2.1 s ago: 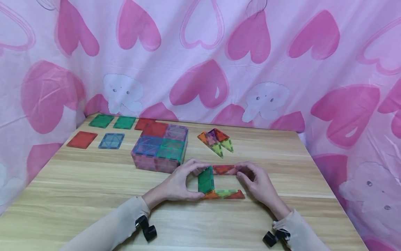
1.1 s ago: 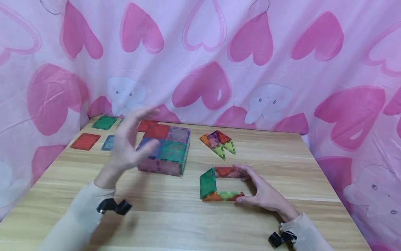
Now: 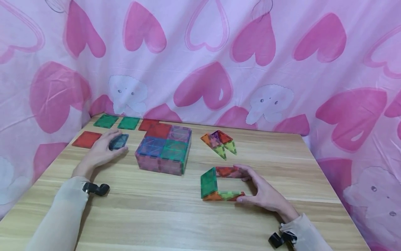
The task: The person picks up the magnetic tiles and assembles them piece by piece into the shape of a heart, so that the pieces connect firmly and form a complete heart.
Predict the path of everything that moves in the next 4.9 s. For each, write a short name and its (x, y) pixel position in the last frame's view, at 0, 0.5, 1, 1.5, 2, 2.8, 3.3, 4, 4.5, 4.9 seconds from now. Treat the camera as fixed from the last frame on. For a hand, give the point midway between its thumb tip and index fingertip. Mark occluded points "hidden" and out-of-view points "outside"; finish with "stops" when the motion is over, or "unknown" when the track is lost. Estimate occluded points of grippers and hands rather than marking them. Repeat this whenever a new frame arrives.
trapezoid magnetic tile assembly: (221, 185) (221, 185) (221, 184) (221, 185) (223, 193) (222, 189) (221, 185) stops
blue square magnetic tile: (118, 142) (120, 144) (123, 126) (176, 139) (225, 177) (228, 179) stops
left hand: (123, 140) (121, 144) (122, 124) (177, 138) (228, 175) (233, 173) (212, 144) (124, 108) (98, 128) (93, 137)

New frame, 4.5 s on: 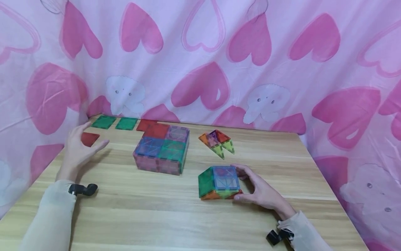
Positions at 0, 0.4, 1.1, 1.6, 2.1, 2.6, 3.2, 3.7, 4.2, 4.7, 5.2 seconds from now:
trapezoid magnetic tile assembly: (220, 184) (219, 184) (220, 184) (220, 184) (220, 184) (220, 184) (222, 195) (225, 185) (221, 183) (222, 180) (224, 180)
blue square magnetic tile: (226, 178) (226, 178) (226, 178) (226, 178) (226, 179) (226, 179) (227, 179) (228, 179) (226, 177) (228, 179) (228, 191)
red square magnetic tile: (88, 139) (87, 141) (96, 145) (102, 134) (136, 127) (211, 155) (240, 179) (241, 179) (241, 181) (243, 179) hidden
left hand: (95, 129) (90, 138) (95, 142) (103, 132) (139, 124) (212, 153) (247, 172) (234, 176) (211, 184) (212, 181) (214, 180)

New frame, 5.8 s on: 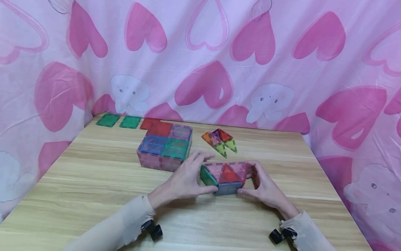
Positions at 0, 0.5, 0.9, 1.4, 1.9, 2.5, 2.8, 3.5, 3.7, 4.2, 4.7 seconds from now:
trapezoid magnetic tile assembly: (225, 177) (225, 178) (224, 178) (209, 183) (176, 182) (157, 172) (159, 171) stops
blue square magnetic tile: (229, 188) (229, 189) (229, 189) (211, 194) (175, 193) (151, 184) (152, 182) (158, 180) stops
red square magnetic tile: hidden hidden hidden hidden (196, 180) (174, 176) (176, 174) (180, 171) stops
left hand: (216, 171) (163, 124) (152, 132) (153, 132) (152, 133) (152, 133) (152, 133) (150, 132) (144, 129) (121, 127) (112, 126)
right hand: (242, 179) (242, 179) (243, 180) (227, 185) (193, 185) (173, 179) (175, 176) (206, 163) (223, 153) (222, 147) (224, 151)

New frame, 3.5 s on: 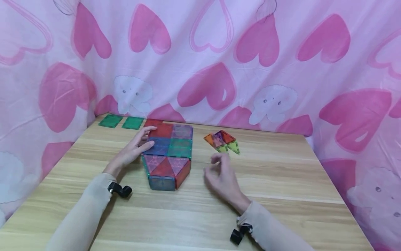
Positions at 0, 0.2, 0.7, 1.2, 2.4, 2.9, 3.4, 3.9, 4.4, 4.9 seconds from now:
orange-pink-green triangle tile strip: (216, 143) (216, 143) (217, 144) (218, 146) (232, 182) (231, 182) (231, 182) (231, 187) stops
green square magnetic tile: (111, 121) (111, 121) (111, 121) (114, 120) (109, 137) (111, 103) (167, 121) (214, 166) (215, 176) (216, 178)
left hand: (153, 134) (147, 130) (124, 128) (115, 127) (107, 139) (108, 105) (168, 125) (216, 167) (217, 177) (216, 179)
right hand: (209, 165) (226, 155) (225, 148) (226, 153) (247, 184) (246, 183) (246, 185) (246, 187) (245, 189) (248, 185)

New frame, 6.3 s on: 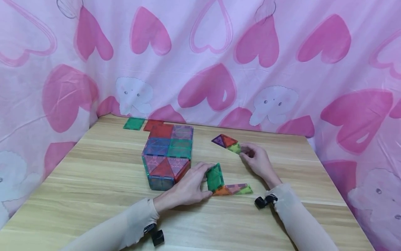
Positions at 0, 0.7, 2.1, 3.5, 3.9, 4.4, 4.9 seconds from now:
purple-red-green triangle tile strip: (227, 143) (233, 165) (234, 169) stops
red square magnetic tile: (152, 125) (152, 125) (152, 125) (151, 129) (149, 126) (151, 104) (221, 150)
left hand: (215, 179) (216, 180) (147, 119) (149, 129) (148, 126) (148, 105) (217, 150)
right hand: (241, 151) (246, 167) (246, 172) stops

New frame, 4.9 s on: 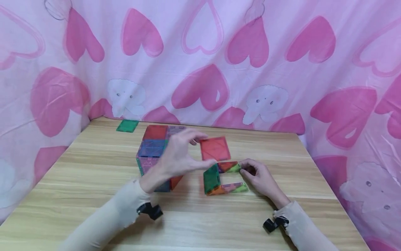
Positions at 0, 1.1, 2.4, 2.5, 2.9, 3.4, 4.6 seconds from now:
orange-pink-green triangle tile strip: (228, 188) (228, 188) (220, 187) stops
purple-red-green triangle tile strip: (229, 167) (239, 168) stops
red square magnetic tile: (215, 149) (226, 171) stops
green square magnetic tile: (127, 125) (127, 125) (127, 125) (127, 125) (129, 127) (125, 132) (202, 140)
left hand: (211, 150) (224, 171) (126, 118) (128, 123) (130, 132) (123, 132) (199, 139)

